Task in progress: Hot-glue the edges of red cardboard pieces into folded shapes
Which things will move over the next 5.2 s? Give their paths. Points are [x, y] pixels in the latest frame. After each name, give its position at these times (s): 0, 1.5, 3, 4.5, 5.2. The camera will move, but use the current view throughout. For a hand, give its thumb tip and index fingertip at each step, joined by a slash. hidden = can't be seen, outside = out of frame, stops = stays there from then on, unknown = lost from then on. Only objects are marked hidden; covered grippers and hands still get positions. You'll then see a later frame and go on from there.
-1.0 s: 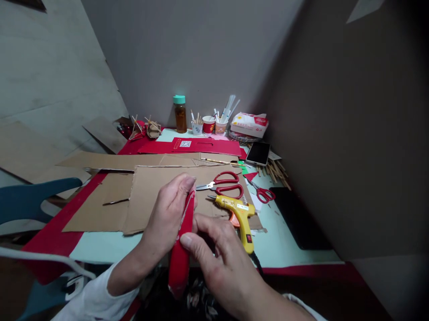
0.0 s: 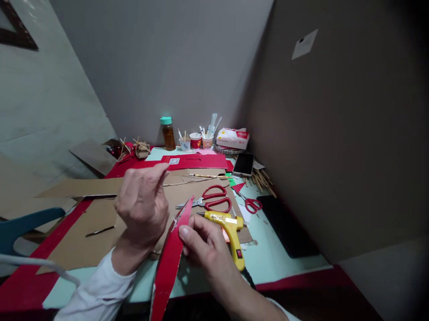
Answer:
folded red cardboard piece: [170, 260] [179, 239] [172, 236] [183, 235] [196, 245]
left hand: [167, 173]/[169, 167] [155, 245]/[173, 231] [152, 229]/[171, 226] [155, 235]/[172, 225] [182, 248]/[196, 232]
right hand: [177, 224]/[187, 244] [193, 231]/[194, 218] [198, 256]/[191, 232] [207, 230]/[205, 205] [211, 246]/[198, 233]

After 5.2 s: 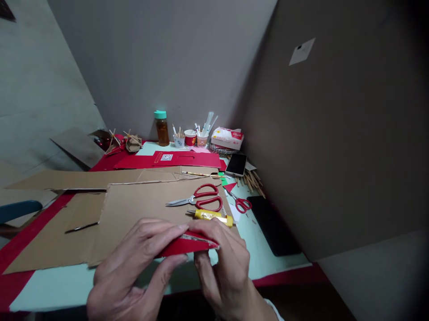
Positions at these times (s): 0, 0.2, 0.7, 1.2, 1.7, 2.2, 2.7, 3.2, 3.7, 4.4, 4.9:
folded red cardboard piece: [184, 244] [182, 252] [182, 263] [188, 262] [189, 267] [186, 249] [189, 256] [167, 243] [148, 284] [149, 292] [166, 263]
left hand: [170, 247]/[186, 232] [173, 252]/[186, 242] [173, 262]/[182, 254] [175, 264]/[189, 253] [177, 273]/[190, 263] [172, 246]/[187, 229] [175, 254]/[190, 258] [161, 234]/[168, 238] [145, 197]/[168, 192] [168, 203]/[175, 222] [159, 195]/[178, 206]
right hand: [200, 245]/[187, 232] [196, 253]/[181, 240] [189, 267]/[176, 258] [188, 275]/[179, 256] [193, 274]/[187, 275] [205, 256]/[195, 252] [198, 262]/[189, 263] [186, 253]/[186, 240] [154, 262]/[162, 288] [148, 276]/[163, 300] [168, 233]/[180, 259]

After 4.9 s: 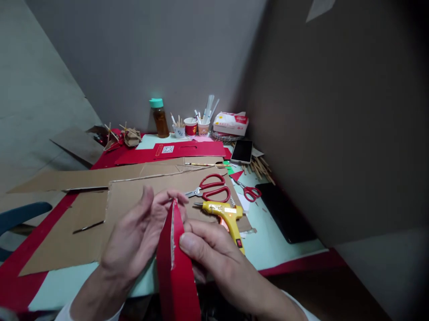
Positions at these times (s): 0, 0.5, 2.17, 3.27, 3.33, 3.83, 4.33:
folded red cardboard piece: [176, 267] [176, 232] [171, 244] [161, 261] [161, 263] [159, 274] [159, 282]
left hand: [161, 192]/[183, 202] [174, 226]/[173, 206] unknown
right hand: [175, 234]/[191, 261] [190, 223]/[181, 213] [212, 226]/[196, 241] [186, 275]/[169, 274] [185, 272]/[166, 274] [169, 292]/[175, 217] [179, 280]/[152, 258]

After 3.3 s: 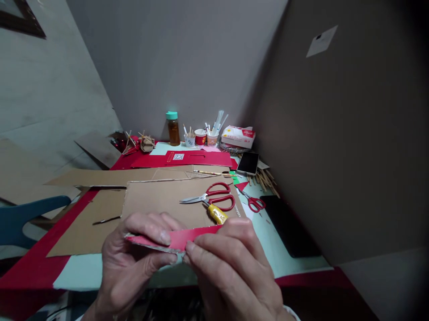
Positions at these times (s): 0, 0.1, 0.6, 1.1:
folded red cardboard piece: [181, 241] [180, 243] [178, 250] [177, 258]
left hand: [182, 250]/[165, 244] [182, 255]/[167, 248] [172, 269]/[159, 264] [181, 270]/[166, 265]
right hand: [199, 254]/[186, 250] [197, 253]/[183, 252] [183, 268]/[193, 208] [191, 263]/[172, 240]

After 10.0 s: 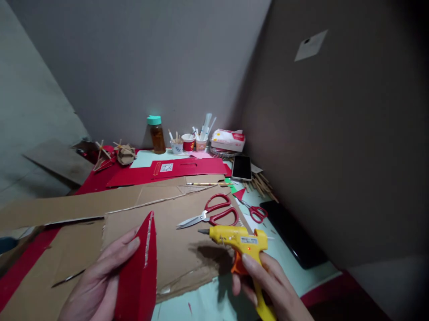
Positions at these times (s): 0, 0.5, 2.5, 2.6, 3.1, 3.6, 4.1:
folded red cardboard piece: [139, 275] [157, 278] outside outside outside outside outside
left hand: [141, 253]/[139, 230] [158, 245]/[157, 227] [204, 276]/[203, 250] [203, 276]/[202, 252] [210, 287]/[205, 255] [203, 287]/[196, 251] [200, 266]/[195, 240]
right hand: [242, 250]/[236, 292] [245, 244]/[255, 261] [203, 293]/outside [206, 292]/outside [211, 307]/outside [210, 307]/outside [209, 313]/outside

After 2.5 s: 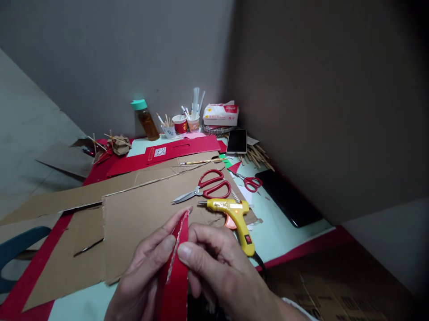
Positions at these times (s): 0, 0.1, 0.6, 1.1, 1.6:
folded red cardboard piece: [174, 275] [176, 278] [180, 290] [180, 288] [177, 282]
left hand: [177, 234]/[182, 215] [177, 235]/[180, 217] [183, 243]/[183, 219] [179, 244]/[180, 218] [177, 228]/[174, 209]
right hand: [175, 247]/[188, 273] [177, 246]/[191, 274] [180, 257]/[197, 287] [180, 257]/[196, 287] [180, 262]/[192, 284]

